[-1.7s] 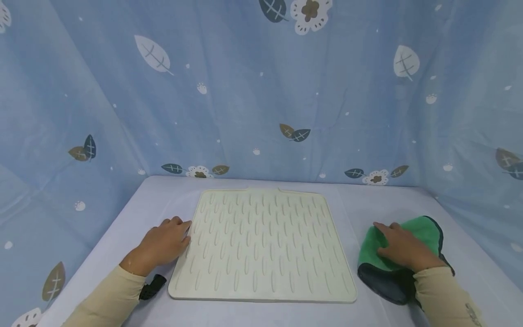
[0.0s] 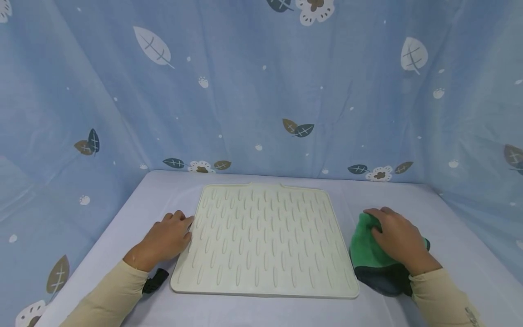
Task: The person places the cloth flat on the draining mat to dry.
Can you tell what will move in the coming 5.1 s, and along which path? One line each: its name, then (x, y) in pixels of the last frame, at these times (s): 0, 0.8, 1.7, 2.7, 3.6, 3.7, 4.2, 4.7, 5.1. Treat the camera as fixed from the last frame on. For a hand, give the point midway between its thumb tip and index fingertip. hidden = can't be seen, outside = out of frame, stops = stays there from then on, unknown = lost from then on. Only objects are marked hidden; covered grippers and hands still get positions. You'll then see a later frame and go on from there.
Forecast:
green cloth with black trim: (384, 254) (368, 249) (340, 237) (292, 227) (268, 240) stops
left hand: (187, 228) (187, 230) (187, 229) (187, 229) (187, 229) (187, 229) (187, 228) (188, 228) (198, 225)
right hand: (371, 221) (362, 216) (350, 207) (303, 196) (276, 218) (276, 219) (275, 225) (275, 227) (274, 229)

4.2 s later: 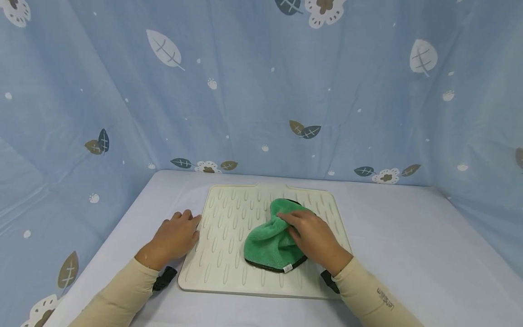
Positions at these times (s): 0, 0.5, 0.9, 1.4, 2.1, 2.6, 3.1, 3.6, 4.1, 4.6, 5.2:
green cloth with black trim: (276, 237) (277, 237) (278, 237) (278, 236) (280, 235) (281, 236) (280, 235) (280, 234) (283, 230) stops
left hand: (195, 227) (195, 227) (206, 223) (247, 242) (247, 246) (245, 248) (245, 248) (254, 240) (268, 259) (258, 249) (245, 242)
right hand: (282, 224) (282, 227) (281, 229) (286, 230) (297, 260) (296, 261) (299, 259) (298, 251) (294, 244) (294, 247) (302, 248)

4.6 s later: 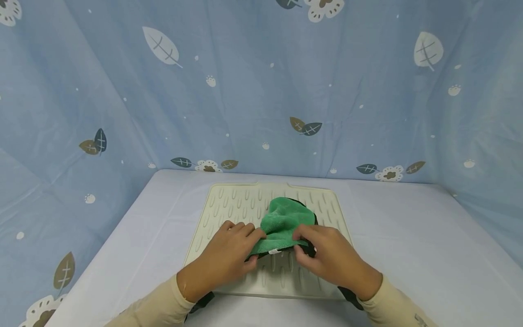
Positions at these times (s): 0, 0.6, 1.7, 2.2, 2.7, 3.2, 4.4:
green cloth with black trim: (283, 228) (284, 227) (282, 230) (282, 237) (282, 244) (279, 242) (273, 240)
left hand: (258, 249) (244, 242) (231, 221) (240, 223) (243, 232) (236, 231) (219, 238)
right hand: (294, 248) (303, 249) (316, 263) (301, 275) (286, 294) (294, 284) (304, 277)

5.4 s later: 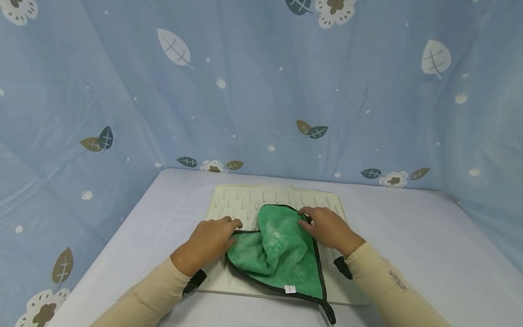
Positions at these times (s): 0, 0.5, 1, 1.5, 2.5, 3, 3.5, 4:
left hand: (236, 236) (229, 234) (227, 241) (229, 239) (219, 241) (236, 238) (228, 233) (226, 238)
right hand: (297, 221) (310, 222) (320, 232) (320, 237) (333, 239) (327, 237) stops

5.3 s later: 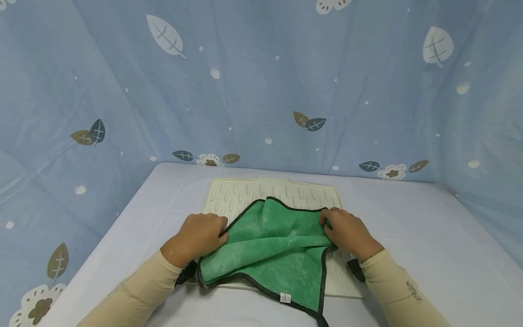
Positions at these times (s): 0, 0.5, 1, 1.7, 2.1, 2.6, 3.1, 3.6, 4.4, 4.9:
green cloth with black trim: (272, 249) (272, 249) (271, 248) (270, 241) (269, 235) stops
left hand: (219, 238) (229, 230) (236, 223) (223, 209) (220, 200) (220, 199) unknown
right hand: (323, 228) (323, 227) (324, 228) (326, 208) (322, 197) (315, 196) (311, 207) (294, 235) (281, 276) (287, 273)

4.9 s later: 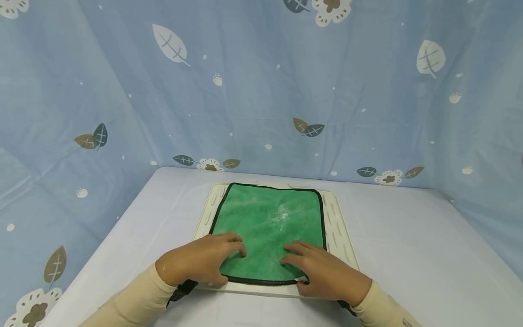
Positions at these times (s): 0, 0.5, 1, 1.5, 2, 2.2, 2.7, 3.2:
right hand: (288, 276) (295, 274) (293, 266) (295, 267) (298, 270) (297, 271) (294, 277) (291, 280)

